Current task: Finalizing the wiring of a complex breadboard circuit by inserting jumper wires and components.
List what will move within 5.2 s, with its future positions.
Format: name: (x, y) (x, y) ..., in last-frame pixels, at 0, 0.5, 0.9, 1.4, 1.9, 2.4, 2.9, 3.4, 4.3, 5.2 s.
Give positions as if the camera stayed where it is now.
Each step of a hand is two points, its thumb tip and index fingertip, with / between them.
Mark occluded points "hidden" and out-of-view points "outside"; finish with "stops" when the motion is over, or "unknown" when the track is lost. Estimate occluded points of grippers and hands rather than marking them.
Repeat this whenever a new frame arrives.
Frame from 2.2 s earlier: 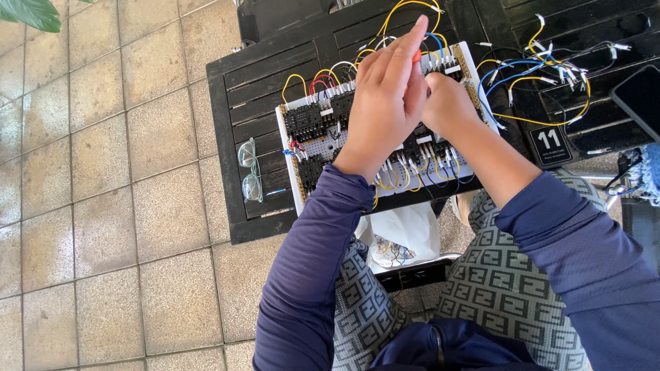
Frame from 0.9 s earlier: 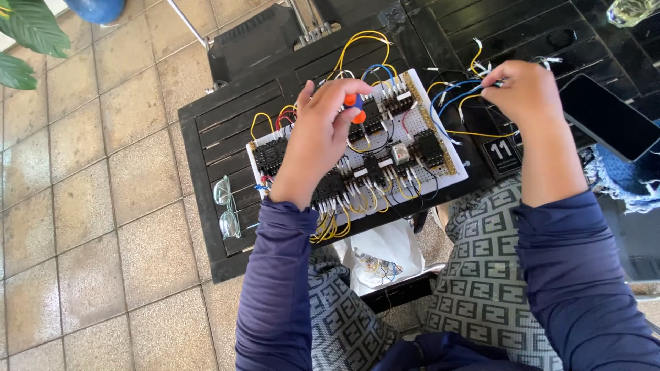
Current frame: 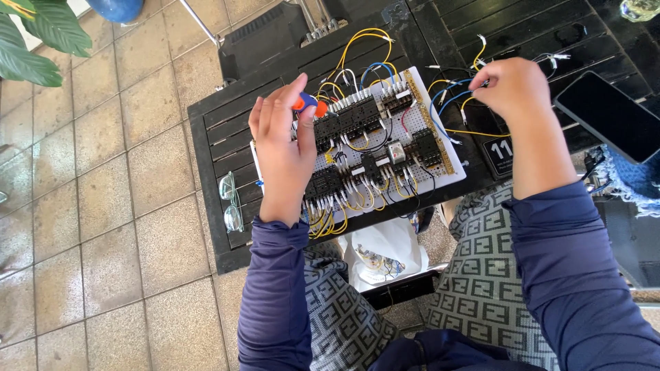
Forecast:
orange and blue screwdriver: (313, 106) (307, 113) (303, 117) (309, 120) (329, 117) (323, 111) (324, 113) (320, 109) (325, 109) (316, 116)
short black jumper wire: hidden hidden hidden hidden hidden hidden hidden (495, 85) (392, 125) hidden
long black jumper wire: (485, 78) (460, 84) (486, 55) (536, 45) (506, 68) (529, 56) (494, 65) (445, 56) stops
left hand: (308, 108)/(304, 81) (301, 114)/(297, 89) (297, 117)/(295, 93) (304, 120)/(302, 95) (324, 118)/(333, 86) (327, 109)/(320, 80) (330, 115)/(320, 83) (344, 98)/(314, 103) (338, 99)/(322, 91) (322, 103)/(315, 93)
right hand: (478, 93)/(471, 92) (456, 91)/(445, 86) (467, 54)/(468, 44) (579, 17)/(577, 14) (518, 34)/(521, 42) (618, 30)/(619, 52) (504, 67)/(482, 61) (491, 75)/(489, 78) (388, 124)/(381, 122) (526, 342)/(536, 358)

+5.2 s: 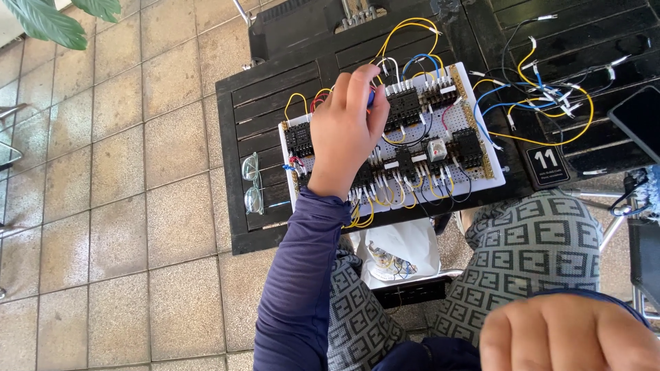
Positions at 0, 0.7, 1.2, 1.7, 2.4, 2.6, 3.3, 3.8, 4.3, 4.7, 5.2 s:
orange and blue screwdriver: (370, 99) (373, 103) (378, 100) (379, 103) (380, 106) (379, 107) (383, 109) (375, 109) (349, 102) (385, 153) (384, 162)
short black jumper wire: hidden hidden hidden hidden (613, 200) (462, 111) (443, 111) (434, 117) (434, 115) (424, 150) (430, 148)
left hand: (378, 86)/(373, 74) (377, 101)/(380, 79) (393, 90)/(382, 73) (385, 94)/(376, 52) (385, 104)/(379, 67) (386, 100)/(378, 77) (391, 106)/(381, 83) (400, 94)/(372, 95) (361, 97)/(362, 75) (416, 140)/(416, 146) (412, 141)/(421, 154)

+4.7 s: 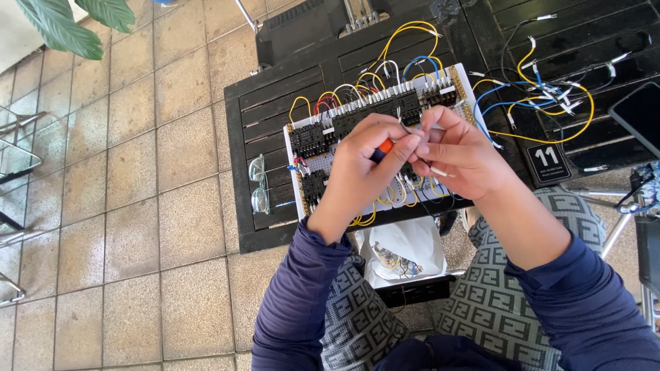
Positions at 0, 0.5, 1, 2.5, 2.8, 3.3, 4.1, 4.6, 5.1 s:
orange and blue screwdriver: (383, 150) (382, 159) (388, 167) (383, 152) (369, 153) (374, 143) (395, 167) (407, 165) (367, 128)
short black jumper wire: (421, 147) (426, 145) (432, 147) (413, 137) (407, 140) (411, 137) (422, 139) (420, 141) (428, 127)
left hand: (412, 138)/(413, 143) (407, 138)/(416, 151) (413, 148)/(421, 164) (415, 131)/(409, 148) (397, 125)/(400, 133) (392, 119)/(380, 130) (410, 138)/(402, 168) (423, 143)/(408, 168) (378, 131)/(383, 96)
right hand: (420, 150)/(424, 128) (428, 152)/(442, 133) (440, 155)/(465, 137) (423, 142)/(460, 152) (418, 149)/(457, 184) (421, 144)/(446, 154) (430, 141)/(439, 132) (422, 138)/(430, 137) (433, 115)/(430, 115)

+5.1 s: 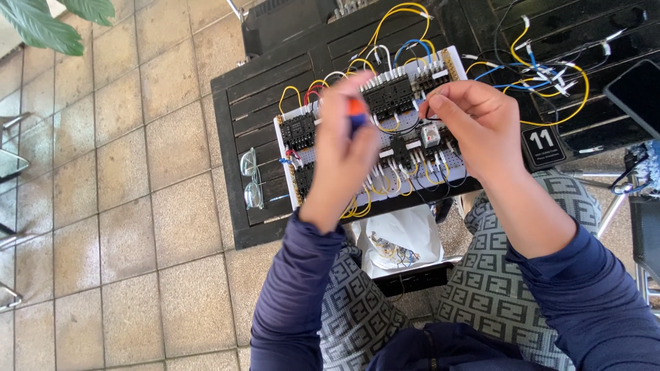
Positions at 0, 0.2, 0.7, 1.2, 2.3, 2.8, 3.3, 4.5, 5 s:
orange and blue screwdriver: (357, 115) (331, 98) (344, 94) (374, 96) (349, 96) (353, 97) stops
short black jumper wire: (420, 113) (397, 116) (388, 114) hidden hidden hidden hidden hidden hidden
left hand: (368, 119)/(372, 81) (326, 87)/(317, 57) (342, 83)/(339, 61) (373, 100)/(384, 65) (353, 104)/(348, 59) (356, 106)/(352, 60) stops
right hand: (425, 100)/(421, 101) (401, 111)/(395, 111) (387, 110)/(387, 106) (396, 116)/(400, 126) (393, 121)/(388, 108) (388, 106)/(397, 99) (382, 104)/(402, 97) (399, 127)/(406, 113) (399, 128)/(404, 117)

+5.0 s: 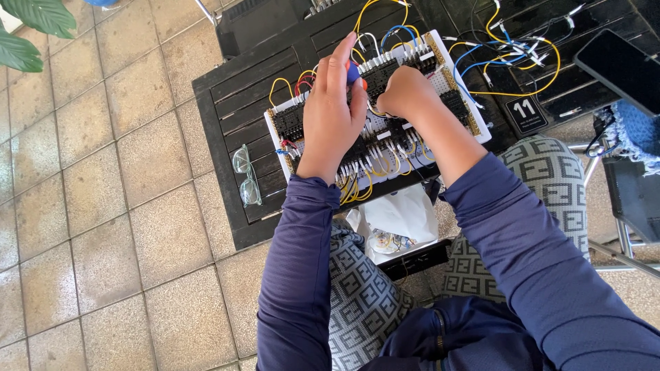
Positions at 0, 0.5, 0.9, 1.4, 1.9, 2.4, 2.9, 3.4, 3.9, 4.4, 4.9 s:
right hand: (395, 107)/(400, 94) (394, 109)/(401, 98) (394, 102)/(401, 94) (394, 110)/(398, 95) (392, 108)/(393, 108) (393, 106)/(394, 106) (395, 99)/(400, 91) (393, 103)/(398, 99) (389, 109)/(387, 117) (390, 111)/(387, 115) (389, 107)/(392, 106)

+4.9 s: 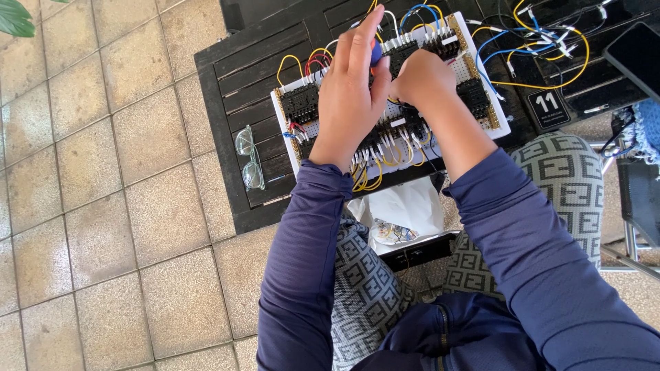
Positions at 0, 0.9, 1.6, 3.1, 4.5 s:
orange and blue screwdriver: (376, 55) (394, 48) (383, 40) (422, 39) (409, 48)
short black jumper wire: hidden hidden hidden (439, 85) (426, 66)
left hand: (381, 60)/(377, 12) (403, 37)/(411, 10) (381, 43)/(393, 6) (417, 43)/outside (410, 41)/(404, 16)
right hand: (406, 92)/(409, 91) (395, 76)/(407, 89) (403, 89)/(407, 94) (440, 86)/(439, 91) (428, 68)/(423, 47)

